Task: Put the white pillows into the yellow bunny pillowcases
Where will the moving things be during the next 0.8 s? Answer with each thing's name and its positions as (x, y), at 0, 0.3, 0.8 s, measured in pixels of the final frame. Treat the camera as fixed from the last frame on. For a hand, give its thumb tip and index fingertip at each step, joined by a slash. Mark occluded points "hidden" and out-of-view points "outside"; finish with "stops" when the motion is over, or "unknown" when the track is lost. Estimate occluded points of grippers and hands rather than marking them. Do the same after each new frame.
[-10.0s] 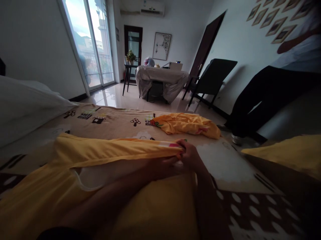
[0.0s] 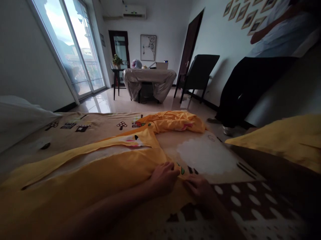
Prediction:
left hand: (176, 177)/(176, 178) (177, 176)/(177, 178) (138, 154)/(136, 153)
right hand: (184, 181)/(181, 184) (183, 180)/(180, 183) (193, 176)/(190, 174)

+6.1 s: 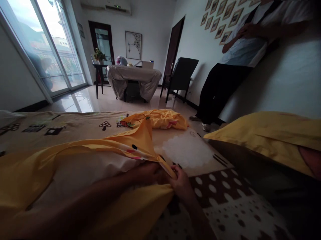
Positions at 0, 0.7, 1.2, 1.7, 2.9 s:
yellow bunny pillowcase: (85, 157) (88, 150) (85, 151) (85, 155) (89, 150)
white pillow: (85, 173) (88, 173) (88, 174) (86, 178) (91, 176)
left hand: (163, 177)/(169, 170) (166, 183)/(174, 185) (161, 171)/(167, 171) (159, 178)/(164, 173) (168, 176)/(175, 178)

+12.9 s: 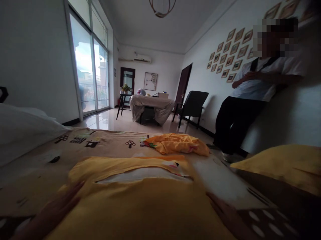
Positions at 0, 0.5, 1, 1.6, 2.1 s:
yellow bunny pillowcase: (138, 199) (138, 199) (136, 199) (136, 192) (129, 195)
right hand: (209, 201)/(205, 194) (201, 214)/(194, 198) (169, 188)/(169, 185) (173, 175)/(174, 176) (137, 200)/(134, 182)

